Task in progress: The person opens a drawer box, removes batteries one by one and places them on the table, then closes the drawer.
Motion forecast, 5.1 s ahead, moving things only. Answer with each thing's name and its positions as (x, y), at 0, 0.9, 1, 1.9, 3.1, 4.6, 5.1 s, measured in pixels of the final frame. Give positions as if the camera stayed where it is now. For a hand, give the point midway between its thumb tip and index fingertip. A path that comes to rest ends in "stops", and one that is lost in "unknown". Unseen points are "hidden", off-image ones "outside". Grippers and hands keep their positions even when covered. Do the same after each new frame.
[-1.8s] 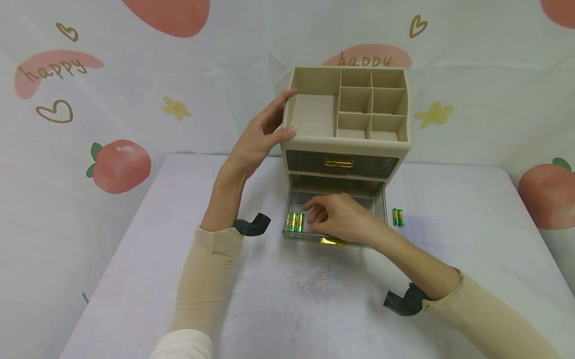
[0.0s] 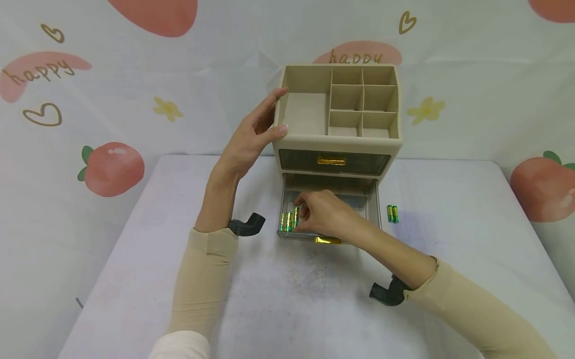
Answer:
green and gold battery: (296, 216) (295, 214) (296, 214) (302, 210) (337, 203) (384, 202) (391, 207)
right hand: (291, 221) (290, 219) (290, 219) (299, 214) (336, 206) (384, 204) (391, 208)

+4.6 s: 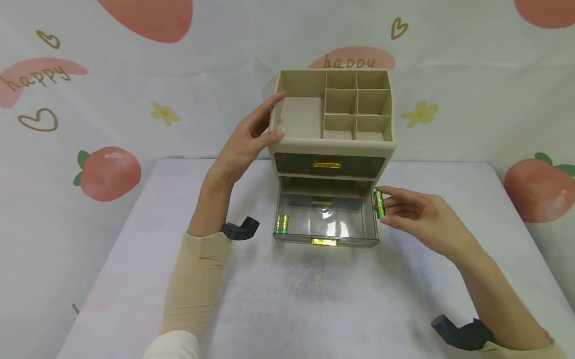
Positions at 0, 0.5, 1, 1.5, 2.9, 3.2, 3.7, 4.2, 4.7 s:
green and gold battery: (379, 204) (387, 209) (387, 215) (387, 221) (390, 237) stops
right hand: (379, 206) (386, 210) (387, 217) (387, 225) (389, 241) stops

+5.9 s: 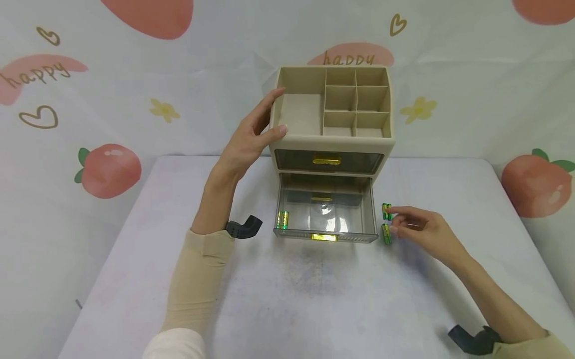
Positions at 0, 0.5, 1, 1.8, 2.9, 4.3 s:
right hand: (391, 223) (385, 215) (379, 208) (352, 205) (316, 211) (291, 219)

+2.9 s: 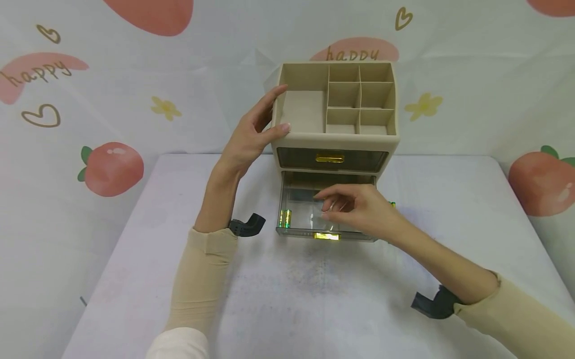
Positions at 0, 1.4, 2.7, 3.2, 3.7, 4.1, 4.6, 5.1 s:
green and gold battery: (287, 218) (287, 218) (287, 217) (289, 215) (289, 213) (290, 211) (294, 204) (302, 201)
right hand: (319, 210) (293, 218) (286, 220) (285, 219) (285, 218) (287, 216) (290, 209) (299, 204)

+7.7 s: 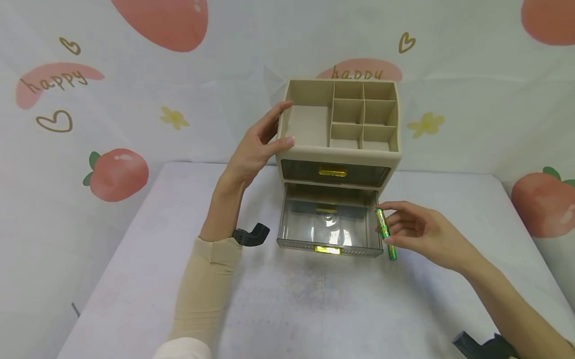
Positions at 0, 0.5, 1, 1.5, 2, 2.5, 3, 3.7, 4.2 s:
green and gold battery: (383, 223) (399, 224) (404, 226) (407, 231) (409, 235) (405, 244) (402, 247) stops
right hand: (383, 227) (398, 227) (405, 228) (409, 234) (409, 237) (404, 246) (403, 248) stops

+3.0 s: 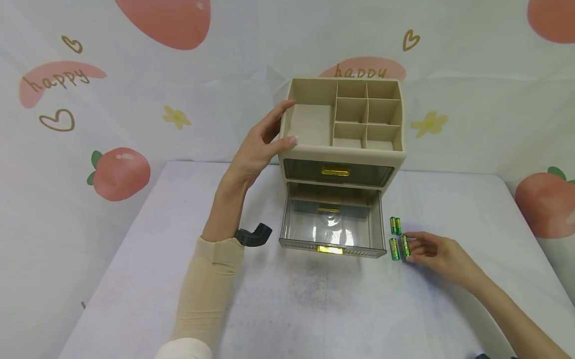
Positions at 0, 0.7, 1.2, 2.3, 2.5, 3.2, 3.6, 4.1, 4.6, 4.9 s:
right hand: (406, 249) (405, 250) (404, 250) (398, 258) (395, 260) (380, 276) (366, 279) (353, 272) (336, 266) (330, 261)

